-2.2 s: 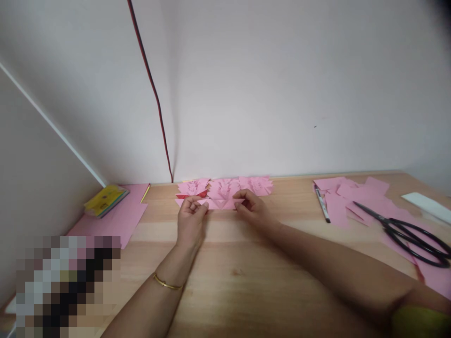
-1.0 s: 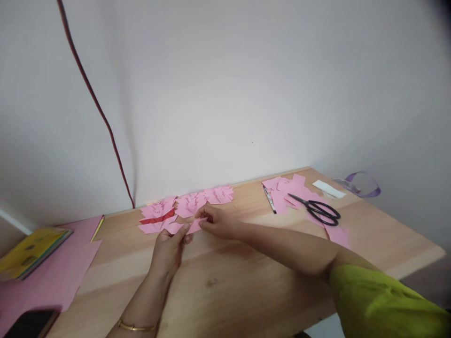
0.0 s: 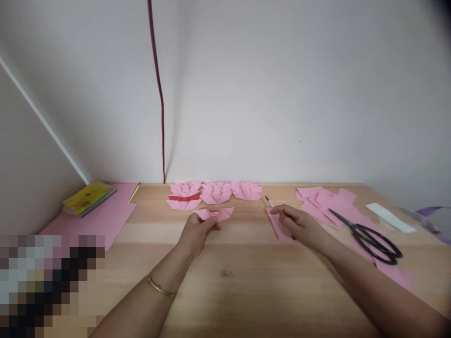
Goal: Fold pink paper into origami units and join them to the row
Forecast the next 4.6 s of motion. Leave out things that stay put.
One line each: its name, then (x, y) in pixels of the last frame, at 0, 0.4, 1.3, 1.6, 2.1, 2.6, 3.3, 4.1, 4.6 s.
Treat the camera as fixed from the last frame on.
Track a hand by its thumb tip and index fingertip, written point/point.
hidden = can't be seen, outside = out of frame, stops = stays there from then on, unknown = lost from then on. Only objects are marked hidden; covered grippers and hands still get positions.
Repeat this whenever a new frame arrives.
white pen with black ends: (273, 207) (238, 213) (234, 215) (240, 226) (242, 230) stops
small pink paper strip: (279, 226) (274, 224) (260, 217) stops
right hand: (281, 216)/(273, 213) (235, 219)/(238, 212) (234, 220)/(227, 214) (225, 219)/(223, 221) stops

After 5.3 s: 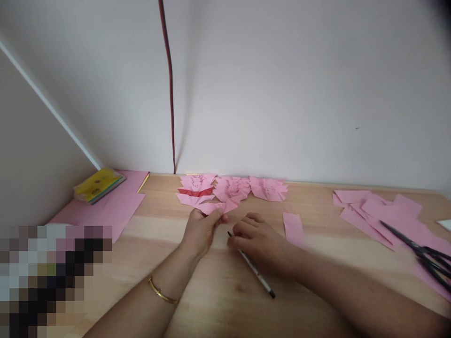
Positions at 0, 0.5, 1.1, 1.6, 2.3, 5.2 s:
folded pink origami unit: (216, 207) (232, 213) (236, 208) (238, 207) (235, 198) (230, 197)
white pen with black ends: (252, 266) (240, 275) stops
left hand: (225, 208)/(222, 207) (233, 215)/(229, 220) (221, 206)/(220, 209) (220, 207)/(218, 214) (217, 196)/(214, 201) (187, 318)/(189, 329)
right hand: (240, 241)/(237, 247) (247, 215)/(245, 214) (254, 209)/(261, 219) (258, 203)/(266, 212) (254, 195)/(254, 198) unknown

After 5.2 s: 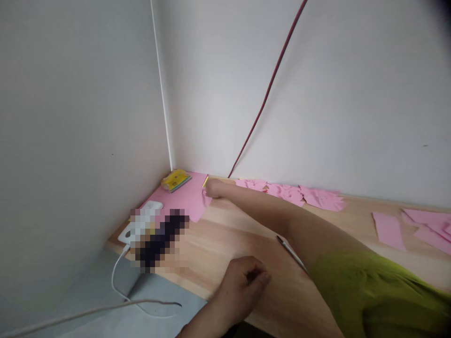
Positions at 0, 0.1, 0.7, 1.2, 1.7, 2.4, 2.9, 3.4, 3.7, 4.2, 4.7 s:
white pen with black ends: (296, 258) (296, 258) (296, 258) (296, 258) (296, 258) (296, 258) (296, 258) (362, 244) hidden hidden hidden
square pink paper sheet: hidden (200, 200) (281, 216) (326, 227) (323, 222) (335, 224) (296, 205) (298, 204) (316, 210) (313, 203) (310, 200)
left hand: (267, 276)/(269, 285) (264, 276)/(266, 285) (264, 218)/(259, 212) (298, 224)/(293, 226) (294, 226)/(289, 235) (294, 221)/(287, 219) (273, 198)/(269, 188) (278, 201)/(274, 192) (285, 205)/(285, 198) (293, 208)/(296, 204) (303, 217)/(288, 200)

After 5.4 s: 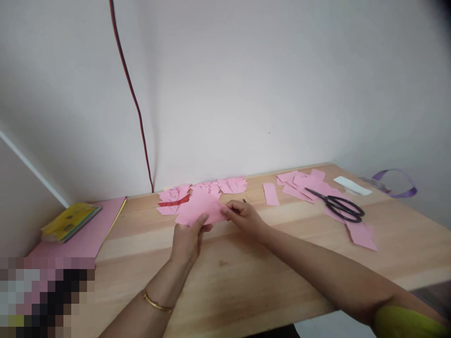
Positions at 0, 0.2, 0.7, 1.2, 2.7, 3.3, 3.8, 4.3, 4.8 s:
square pink paper sheet: (202, 208) (202, 206) (196, 210) (190, 207) (203, 211) (209, 224) (208, 223) (208, 223) (212, 224)
left hand: (207, 215)/(202, 210) (215, 221)/(211, 212) (212, 217)/(207, 211) (205, 214)/(201, 208) (217, 221)/(214, 218) (194, 214)/(191, 225) (228, 247)/(227, 251) (227, 254)/(230, 249) (227, 246)/(224, 250)
right hand: (222, 209)/(228, 218) (224, 208)/(229, 216) (221, 216)/(223, 221) (221, 217)/(224, 220) (223, 216)/(227, 222) (224, 226)/(231, 232) (224, 228)/(231, 228) (230, 238)/(229, 239) (237, 236)/(229, 236)

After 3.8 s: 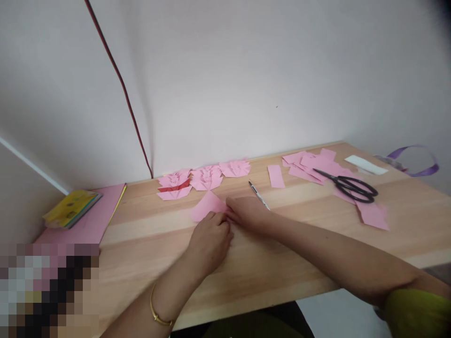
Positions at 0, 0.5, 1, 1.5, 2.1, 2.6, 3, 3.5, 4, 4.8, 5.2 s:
square pink paper sheet: (209, 207) (209, 207) (213, 208) (215, 208) (213, 210) (220, 210) stops
left hand: (230, 230)/(230, 234) (229, 237)/(232, 232) (230, 229)/(227, 233) (216, 221)/(222, 221) (216, 223)/(225, 219) (214, 221)/(226, 215) (212, 221)/(224, 213) (202, 224)/(220, 213) (198, 225)/(223, 219) (205, 225)/(216, 230) (208, 222)/(219, 223)
right hand: (227, 211)/(233, 211) (232, 221)/(231, 222) (240, 219)/(231, 220) (243, 218)/(231, 219) (242, 218)/(230, 218) (243, 218)/(235, 219) (233, 228)/(229, 233) (240, 227)/(234, 232) (239, 226)/(231, 227) (240, 225)/(237, 229) (240, 226)/(235, 230)

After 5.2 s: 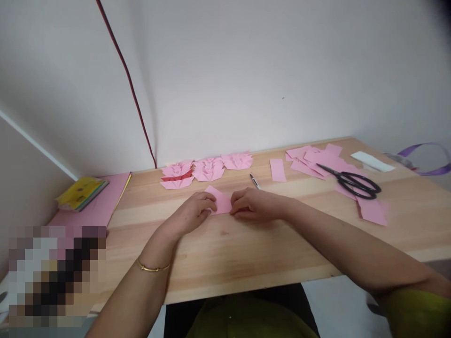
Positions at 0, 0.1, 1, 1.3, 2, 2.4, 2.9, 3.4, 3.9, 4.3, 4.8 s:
square pink paper sheet: (218, 201) (219, 201) (222, 204) (223, 204) (222, 216) (218, 219) (213, 230) (214, 235) (214, 222) (213, 219) (213, 218)
left hand: (208, 211)/(219, 212) (208, 210)/(220, 208) (214, 212)/(224, 203) (210, 210)/(221, 201) (214, 219)/(218, 216) (216, 214)/(214, 204) (214, 221)/(207, 214) (211, 219)/(206, 220) (214, 205)/(209, 209) (213, 202)/(207, 207) (213, 201)/(209, 205)
right hand: (239, 215)/(234, 219) (239, 214)/(237, 218) (239, 209)/(232, 210) (247, 211)/(244, 213) (241, 194)/(238, 194) (238, 208)/(238, 202) (235, 210)/(234, 204) (235, 209)/(234, 205) (235, 207)/(234, 207) (235, 200)/(236, 202) (237, 199)/(237, 200)

